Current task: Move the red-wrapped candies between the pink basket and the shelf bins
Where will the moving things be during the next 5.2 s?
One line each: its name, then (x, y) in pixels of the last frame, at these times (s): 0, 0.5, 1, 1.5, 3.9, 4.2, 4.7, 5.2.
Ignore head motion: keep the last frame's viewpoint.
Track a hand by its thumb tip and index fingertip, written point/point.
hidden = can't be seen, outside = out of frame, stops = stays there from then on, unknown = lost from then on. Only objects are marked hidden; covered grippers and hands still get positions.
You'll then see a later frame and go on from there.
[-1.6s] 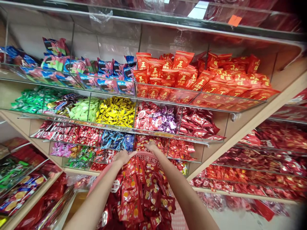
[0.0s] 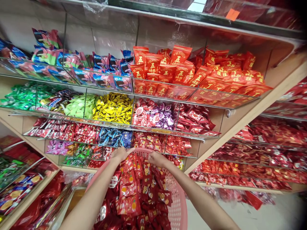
pink plastic basket of red candies: (137, 194) (138, 191) (136, 191) (136, 192) (131, 175) (130, 174) (126, 181) (124, 185)
left hand: (134, 148)/(125, 152) (134, 148)/(125, 153) (135, 148)/(125, 153) (134, 148)/(125, 152) (130, 150)/(122, 153) (127, 148)/(121, 152) (126, 150)/(119, 154) (122, 148)/(115, 153)
right hand: (146, 161)/(151, 163) (144, 141)/(147, 142) (139, 142)/(143, 141) (142, 138)/(144, 143) unknown

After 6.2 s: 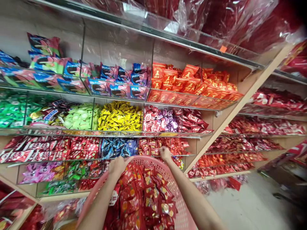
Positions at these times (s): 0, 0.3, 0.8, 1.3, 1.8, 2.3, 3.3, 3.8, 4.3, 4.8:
red-wrapped candy packet: (159, 151) (158, 153) (160, 202) (156, 213) stops
red-wrapped candy packet: hidden hidden hidden hidden hidden hidden hidden hidden (152, 146) (156, 165)
right hand: (159, 148)/(160, 151) (162, 150)/(162, 154) (162, 193)/(166, 199) (162, 162)/(162, 164) (151, 148)/(150, 144) (155, 143)/(153, 144) (153, 153)/(151, 156) (151, 151)/(148, 144) (152, 149)/(151, 143) (157, 163)/(158, 164)

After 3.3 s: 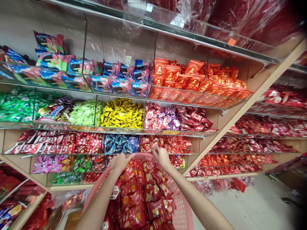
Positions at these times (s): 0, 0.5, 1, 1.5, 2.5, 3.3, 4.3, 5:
red-wrapped candy packet: hidden hidden (154, 143) (157, 163) (157, 154) hidden hidden hidden
right hand: (154, 151)/(153, 153) (153, 148)/(150, 142) (154, 147)/(153, 141) (157, 161)/(159, 162) (158, 157)/(157, 153) (150, 150)/(146, 143) (149, 186)/(147, 178) (140, 153)/(146, 145)

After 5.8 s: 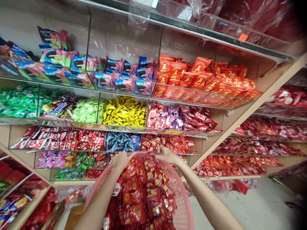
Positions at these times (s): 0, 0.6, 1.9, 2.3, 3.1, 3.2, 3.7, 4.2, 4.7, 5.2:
red-wrapped candy packet: (157, 151) (162, 169) hidden hidden hidden hidden hidden hidden hidden hidden
red-wrapped candy packet: hidden hidden hidden hidden hidden hidden (151, 142) (155, 143) (164, 197) hidden
right hand: (156, 157)/(159, 153) (162, 173)/(164, 168) (144, 141)/(148, 137) (163, 162)/(168, 158) (157, 148)/(156, 140) (153, 145)/(152, 137) (152, 143)/(151, 136) (154, 149)/(156, 139) (168, 210)/(159, 186) (168, 211)/(161, 184)

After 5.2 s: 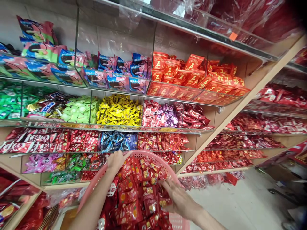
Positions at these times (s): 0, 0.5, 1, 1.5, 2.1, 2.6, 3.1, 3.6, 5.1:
red-wrapped candy packet: hidden hidden (144, 139) (155, 167) (146, 174) hidden hidden hidden hidden
right hand: (165, 207)/(158, 181) (146, 141)/(147, 140) (145, 138)/(144, 140) (157, 160)/(157, 162) (149, 175)/(149, 173) (149, 145)/(148, 139) (149, 143)/(149, 137) (148, 176)/(149, 169) (143, 145)/(147, 139)

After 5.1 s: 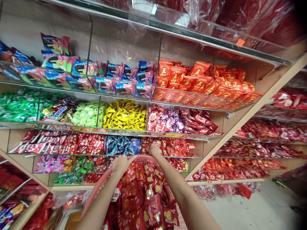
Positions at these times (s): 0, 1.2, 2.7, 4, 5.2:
right hand: (147, 150)/(152, 143) (160, 205)/(162, 193) (159, 152)/(161, 154) (164, 150)/(165, 155) (168, 157)/(169, 159)

